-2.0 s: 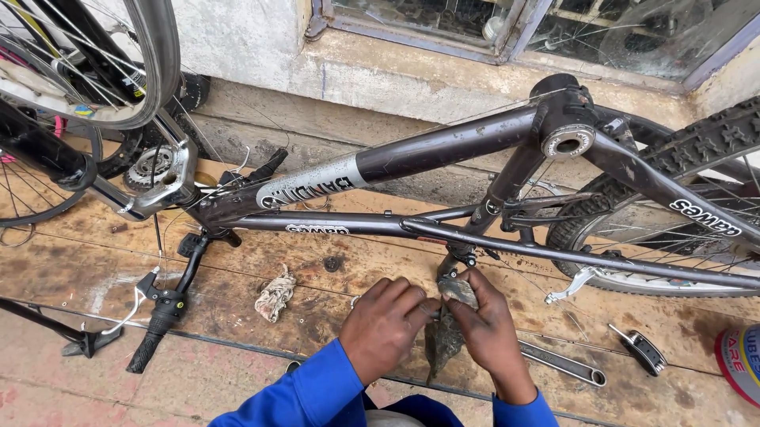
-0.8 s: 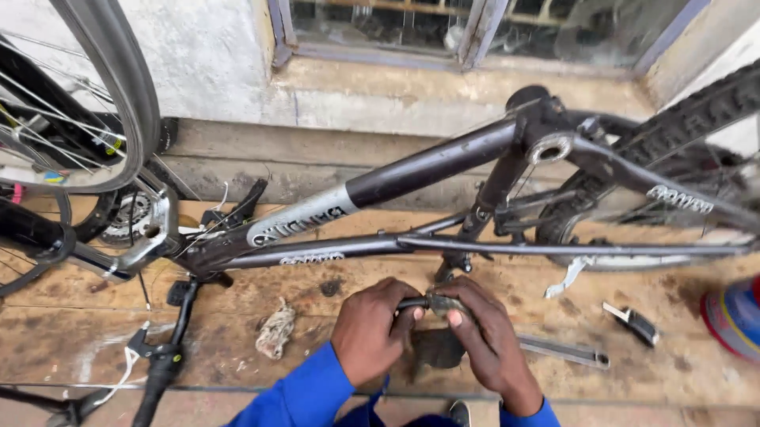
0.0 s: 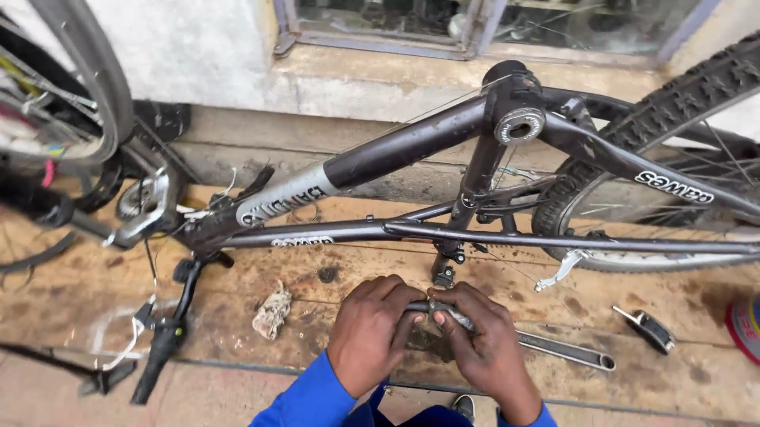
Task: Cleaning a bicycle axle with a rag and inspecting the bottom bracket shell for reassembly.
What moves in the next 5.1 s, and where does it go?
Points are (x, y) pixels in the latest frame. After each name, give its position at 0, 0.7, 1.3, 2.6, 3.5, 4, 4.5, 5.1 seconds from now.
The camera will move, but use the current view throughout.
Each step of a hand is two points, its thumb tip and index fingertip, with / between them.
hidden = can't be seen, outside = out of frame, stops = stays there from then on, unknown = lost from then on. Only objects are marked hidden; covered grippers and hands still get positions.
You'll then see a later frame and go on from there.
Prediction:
dark metal bicycle axle: (422, 306) (471, 311) (427, 303) (418, 282) (439, 300) (396, 277) (416, 288) (428, 287)
greasy dark grey rag: (446, 330) (489, 334) (450, 325) (448, 321) (485, 288) (453, 307) (469, 291) (467, 302)
left hand: (417, 310)/(423, 300) (461, 318)/(464, 297) (428, 308)/(428, 306) (422, 287)/(420, 277) (427, 303)/(431, 293) (393, 272)/(413, 266) (409, 279)/(431, 305) (415, 290)/(435, 315)
right hand: (437, 314)/(432, 298) (499, 286)/(484, 289) (445, 300)/(443, 301) (450, 331)/(439, 309) (479, 270)/(463, 268) (441, 304)/(439, 318) (452, 295)/(440, 264) (495, 258)/(474, 261)

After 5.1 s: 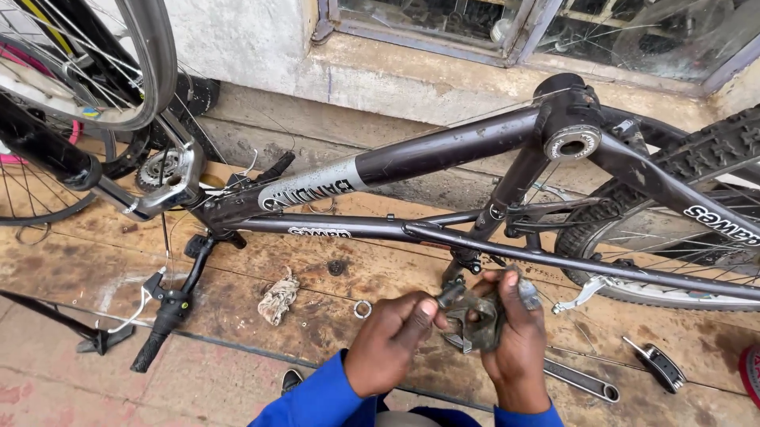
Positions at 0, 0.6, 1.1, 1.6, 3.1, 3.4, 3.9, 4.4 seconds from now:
dark metal bicycle axle: (442, 299) (445, 313) (434, 312) (420, 306) hidden (450, 327) (433, 303) (486, 293)
greasy dark grey rag: (477, 318) (482, 314) (519, 303) (453, 306) (448, 323) (460, 319) hidden hidden
left hand: (429, 302)/(444, 328) (445, 315)/(467, 308) (442, 322)/(429, 325) (425, 312)/(425, 323) (421, 338)/(427, 320) (446, 334)/(440, 326) (441, 298)/(439, 303) (503, 295)/(488, 284)
right hand: (512, 277)/(489, 277) (457, 296)/(441, 306) (541, 280)/(492, 274) (492, 338)/(448, 275) (454, 312)/(448, 295) (477, 289)/(467, 306) (434, 325)/(424, 306) (476, 329)/(473, 320)

